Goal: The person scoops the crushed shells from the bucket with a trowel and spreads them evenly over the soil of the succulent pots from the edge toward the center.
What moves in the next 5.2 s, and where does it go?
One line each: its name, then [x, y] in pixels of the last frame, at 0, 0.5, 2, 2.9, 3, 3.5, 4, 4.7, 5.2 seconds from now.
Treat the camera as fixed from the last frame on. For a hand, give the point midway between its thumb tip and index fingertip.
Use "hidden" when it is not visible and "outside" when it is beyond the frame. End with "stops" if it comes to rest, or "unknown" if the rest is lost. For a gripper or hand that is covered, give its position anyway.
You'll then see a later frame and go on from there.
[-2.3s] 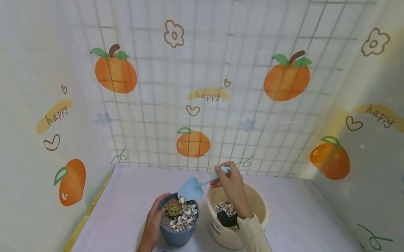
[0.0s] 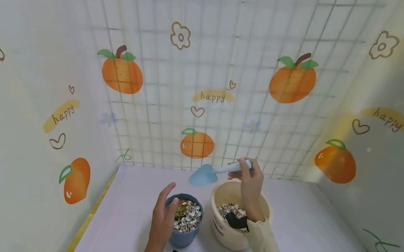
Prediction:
light blue plastic trowel: [217, 172] [240, 179] [229, 206] [236, 201] [238, 200] [239, 197] [242, 195] [242, 194] [237, 188]
left hand: [191, 186] [219, 192] unknown
right hand: [251, 158] [273, 164] [239, 186] [254, 172] [257, 170] [265, 168] [271, 167] [272, 167] [269, 165]

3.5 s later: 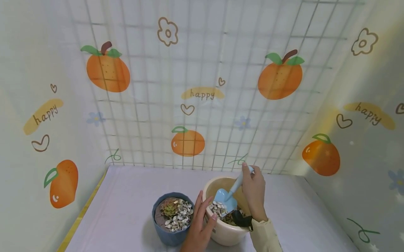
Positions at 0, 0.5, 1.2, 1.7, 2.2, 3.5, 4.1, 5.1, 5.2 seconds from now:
light blue plastic trowel: [230, 193] [233, 191] [233, 190] [227, 184] [212, 179] [202, 181] [201, 181] [197, 180] [197, 179]
left hand: [226, 199] [223, 210] [200, 195] [179, 193] [173, 197] [177, 193] [178, 192] stops
right hand: [255, 164] [260, 163] [261, 162] [258, 161] [245, 155] [230, 157] [228, 159] [224, 159] [224, 159]

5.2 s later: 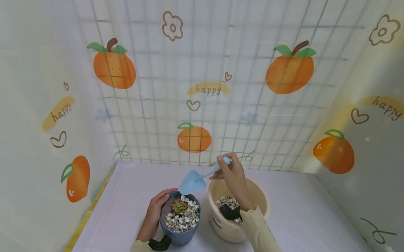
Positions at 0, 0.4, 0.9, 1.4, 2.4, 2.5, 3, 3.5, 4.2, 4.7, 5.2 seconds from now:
light blue plastic trowel: [203, 176] [204, 174] [207, 175] [218, 162] [225, 179] [226, 180] [224, 189] [223, 190] [228, 186] stops
left hand: [187, 187] [187, 188] [184, 189] [194, 169] [222, 181] stops
right hand: [231, 157] [234, 156] [237, 157] [248, 146] [239, 160] [239, 162] [236, 172] [236, 170] [248, 158] [249, 159] [255, 158]

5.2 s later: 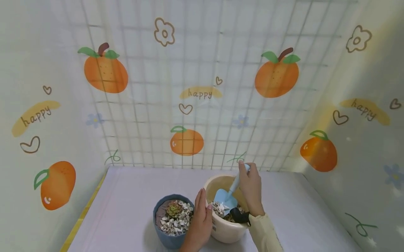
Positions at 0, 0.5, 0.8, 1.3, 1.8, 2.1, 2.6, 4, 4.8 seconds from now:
light blue plastic trowel: [230, 194] [231, 192] [232, 191] [228, 187] [205, 181] [195, 184] [188, 191] [189, 191] [194, 188]
left hand: [220, 190] [215, 190] [208, 186] [195, 183] [171, 182] [165, 184] [168, 187] stops
right hand: [252, 163] [255, 164] [256, 163] [254, 159] [230, 154] [220, 159] [210, 164] [212, 165] [219, 162]

